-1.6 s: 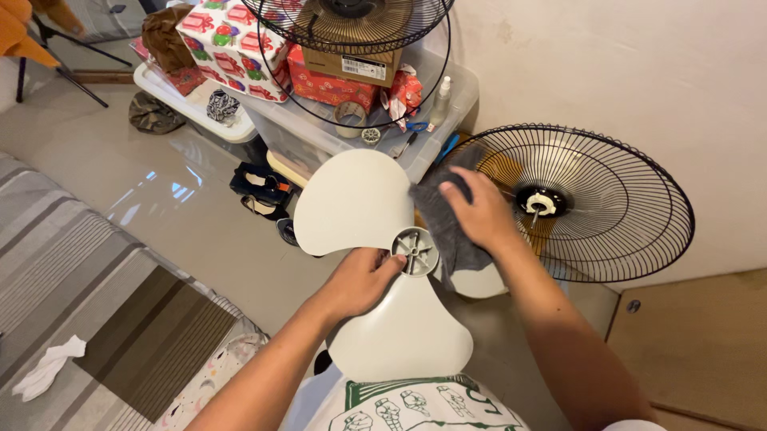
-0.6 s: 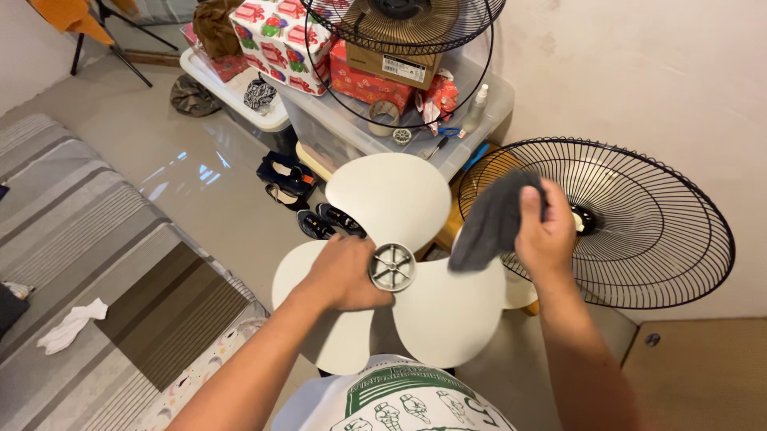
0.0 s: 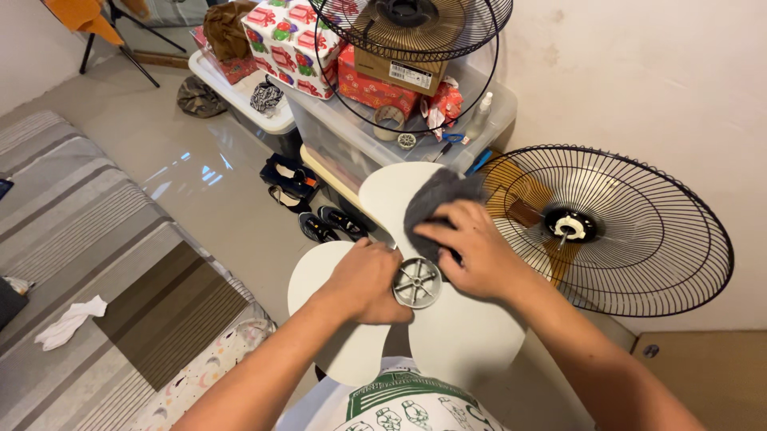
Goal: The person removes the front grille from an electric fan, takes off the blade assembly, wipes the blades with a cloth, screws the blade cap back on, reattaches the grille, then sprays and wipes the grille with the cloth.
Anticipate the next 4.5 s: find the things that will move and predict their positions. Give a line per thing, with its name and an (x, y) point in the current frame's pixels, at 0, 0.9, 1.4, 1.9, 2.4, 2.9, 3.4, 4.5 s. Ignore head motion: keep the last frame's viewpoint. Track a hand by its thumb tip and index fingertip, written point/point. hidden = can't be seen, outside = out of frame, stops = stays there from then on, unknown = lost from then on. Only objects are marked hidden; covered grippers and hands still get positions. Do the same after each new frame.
white three-blade fan propeller: (415, 283) (433, 291) (441, 295) (431, 290) (425, 283) (429, 290) (433, 294) (426, 291)
dark gray cloth: (439, 204) (465, 203) (403, 191) (450, 198) (459, 235) (446, 210) (457, 184) (431, 183)
left hand: (403, 317)/(389, 281) (418, 326)/(403, 284) (429, 327)/(424, 278) (419, 324)/(401, 288) (414, 317)/(393, 283) (420, 324)/(399, 287) stops
right hand: (446, 255)/(421, 232) (464, 188)/(466, 166) (404, 239)/(387, 211) (457, 190)/(457, 175) (448, 270)/(458, 265) (428, 258)/(424, 233) (443, 210)/(459, 177) (439, 203)/(448, 180)

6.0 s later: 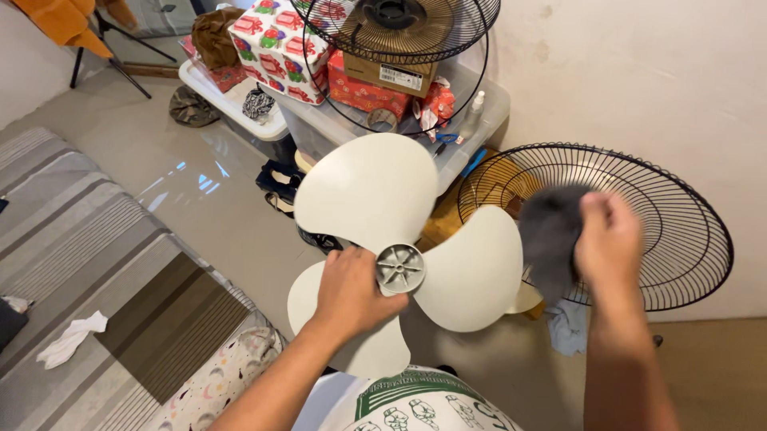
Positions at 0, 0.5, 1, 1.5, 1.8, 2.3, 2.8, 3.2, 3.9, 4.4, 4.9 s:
white three-blade fan propeller: (399, 267) (396, 247) (431, 228) (419, 236) (408, 229) (413, 227) (409, 213) (411, 218) (411, 228) (417, 243) (422, 247)
dark gray cloth: (551, 237) (500, 303) (532, 256) (515, 242) (529, 212) (452, 250) (435, 244) (472, 249) (479, 274) (444, 262) (448, 291)
left hand: (400, 298)/(380, 265) (416, 275)/(387, 253) (355, 253)/(382, 252) (390, 237)/(417, 253) (386, 234)/(408, 239) (390, 230)/(434, 230) (384, 228)/(435, 242) (381, 228)/(416, 222) (386, 239)/(411, 231) (415, 261)/(425, 276) (419, 263)/(422, 272)
right hand: (590, 199)/(586, 199) (513, 242)/(495, 238) (541, 183)/(514, 181) (509, 169)/(484, 173) (547, 165)/(537, 166) (422, 288)/(438, 249) (411, 294)/(406, 259) (471, 250)/(480, 223) (485, 258)/(481, 234) (436, 272)/(449, 251) (436, 281)/(452, 236)

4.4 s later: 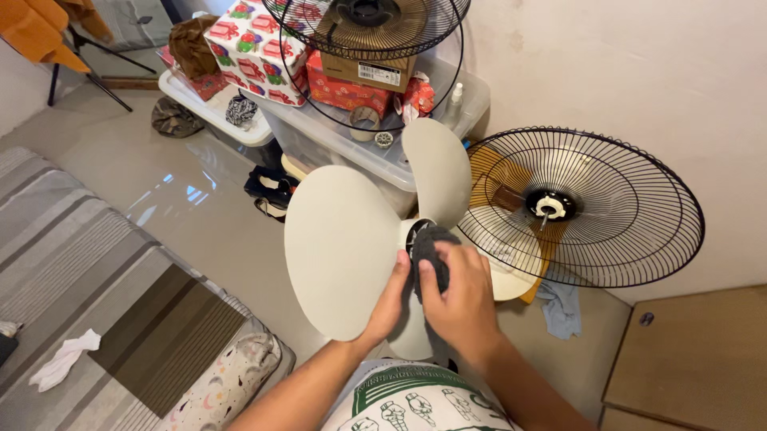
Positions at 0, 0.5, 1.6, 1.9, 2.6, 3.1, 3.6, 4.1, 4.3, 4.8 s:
white three-blade fan propeller: (405, 237) (410, 240) (411, 238) (406, 238) (395, 233) (333, 251) (302, 264) (400, 259) (446, 282) (498, 303)
dark gray cloth: (429, 251) (436, 281) (434, 273) (431, 254) (418, 252) (433, 222) (414, 148) stops
left hand: (404, 255)/(415, 269) (407, 256)/(412, 265) (394, 247)/(420, 246) (407, 252)/(422, 257) (389, 250)/(404, 248) (316, 255)/(339, 254) (287, 265)/(303, 265) (382, 278)/(378, 224) (416, 326)/(427, 259) (487, 332)/(474, 276)
right hand: (424, 263)/(436, 242) (425, 273)/(438, 228) (426, 268)/(426, 237) (428, 263)/(441, 221) (415, 273)/(411, 237) (443, 205)/(449, 187) (402, 149)/(420, 125) (422, 264)/(409, 250) (473, 303)/(457, 285) (522, 311)/(504, 299)

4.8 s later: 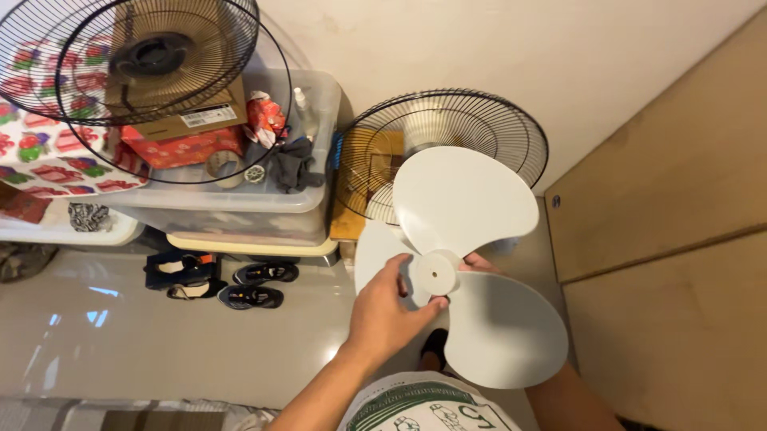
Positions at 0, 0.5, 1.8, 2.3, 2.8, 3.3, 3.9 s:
white three-blade fan propeller: (439, 272) (485, 272) (470, 248) (467, 251) (453, 246) (445, 233) (442, 228)
left hand: (440, 309)/(405, 263) (405, 247)/(405, 237) (398, 278)/(414, 269) (393, 240)/(400, 234) (441, 205)/(444, 212) (446, 206)/(443, 214) (435, 192)/(426, 206)
right hand: (462, 265)/(444, 261) (503, 265)/(482, 261) (463, 270)/(492, 252) (464, 264)/(467, 250) (458, 259)/(452, 249) (449, 242)/(449, 234) (443, 236)/(448, 225)

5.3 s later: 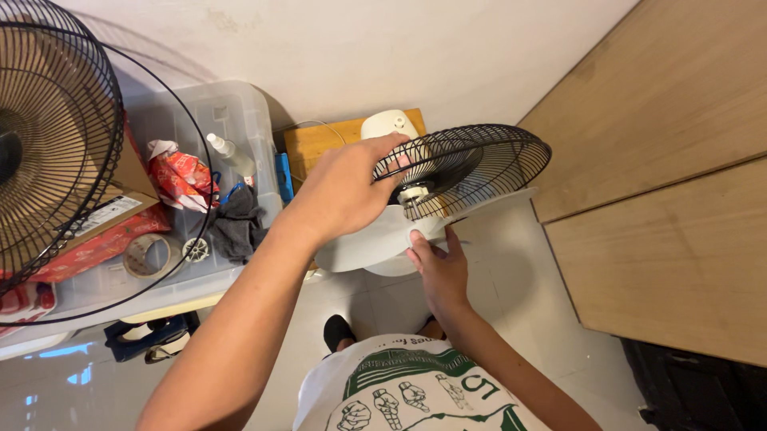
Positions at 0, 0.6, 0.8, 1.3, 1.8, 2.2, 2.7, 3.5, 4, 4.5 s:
white three-blade fan propeller: (419, 227) (421, 222) (419, 217) (428, 209) (441, 209) (435, 205) (424, 204) stops
small round blade cap: (195, 249) (195, 249) (195, 249) (195, 249) (195, 249) (195, 249) (195, 249) (195, 249) (209, 249) (221, 249)
small clear spray bottle: (234, 158) (234, 158) (234, 158) (234, 158) (234, 158) (234, 158) (234, 158) (234, 158) (234, 158) (250, 152)
left hand: (400, 170)/(412, 142) (401, 176)/(413, 145) (399, 179)/(408, 144) (407, 193)/(417, 154) (415, 200)/(415, 152) (414, 198)/(416, 155) (414, 194)/(390, 144) (246, 284)/(202, 272) (214, 253)/(187, 220) (232, 250)/(219, 239)
right hand: (417, 234)/(433, 220) (413, 228)/(432, 209) (407, 220)/(429, 201) (408, 215)/(428, 193) (417, 222)/(428, 206) (410, 220)/(426, 201) (407, 218)/(434, 194) (415, 250)/(412, 244) (278, 149)/(271, 109) (262, 170)/(249, 140)

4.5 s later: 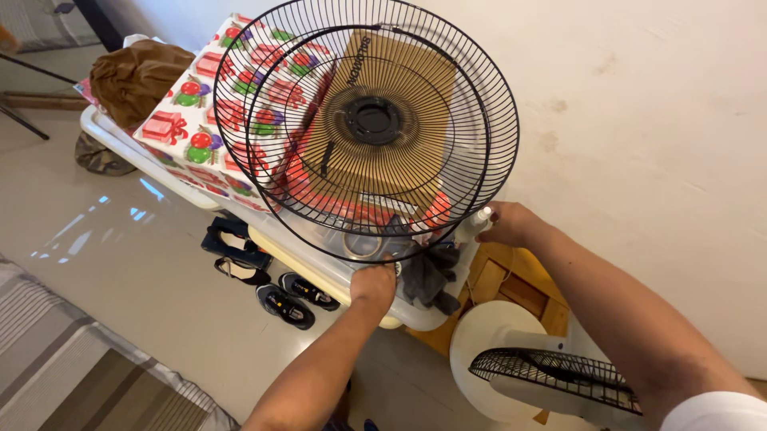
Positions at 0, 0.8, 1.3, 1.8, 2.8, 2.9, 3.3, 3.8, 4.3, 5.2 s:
small round blade cap: (394, 268) (400, 301) (440, 352) (471, 392) (468, 399) (465, 395) (459, 386) (417, 367) (356, 340) (339, 342)
small clear spray bottle: (475, 224) (571, 196) (574, 414) outside outside outside (491, 410) (456, 342) (429, 290) (390, 273)
left hand: (390, 270)/(386, 253) (401, 294)/(400, 304) (421, 320)/(450, 333) (449, 348)/(473, 363) (447, 347)/(482, 365) (443, 343)/(476, 364) (442, 346)/(456, 351) (412, 329)/(414, 338) (358, 313)/(364, 320) (345, 325)/(357, 319)
right hand: (470, 242)/(474, 212) (565, 194)/(581, 191) (596, 380)/(546, 362) (516, 388)/(488, 429) (522, 382)/(497, 421) (520, 382)/(495, 421) (498, 385)/(482, 412) (438, 360)/(436, 381) (412, 269)/(411, 275) (383, 275)/(408, 250)

